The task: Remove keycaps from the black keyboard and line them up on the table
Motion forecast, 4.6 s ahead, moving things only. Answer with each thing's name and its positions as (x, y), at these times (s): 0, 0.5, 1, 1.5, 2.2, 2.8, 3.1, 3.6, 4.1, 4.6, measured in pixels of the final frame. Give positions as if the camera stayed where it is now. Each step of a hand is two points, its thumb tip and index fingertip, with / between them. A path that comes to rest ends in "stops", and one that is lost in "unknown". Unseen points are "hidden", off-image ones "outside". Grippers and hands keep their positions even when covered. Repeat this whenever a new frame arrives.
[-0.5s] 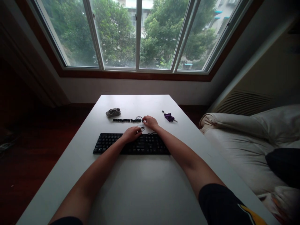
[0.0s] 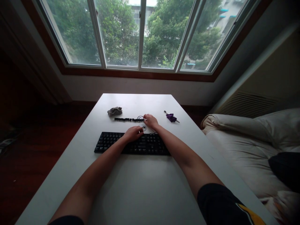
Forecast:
wire keycap puller: (151, 121) (151, 119) (152, 128) (152, 128) (151, 129) (152, 129) (151, 130) (150, 129) (151, 131) (156, 128)
black keycap: hidden hidden hidden hidden hidden hidden hidden (149, 135) (148, 132) (153, 131)
right hand: (145, 121)/(144, 119) (150, 118)/(147, 116) (152, 123)/(152, 124) (153, 121)/(154, 123) (150, 125)/(151, 127) (153, 121)/(154, 124) (151, 123)/(152, 125) (150, 125)/(151, 126) (148, 132)/(149, 134) (155, 126)/(155, 128)

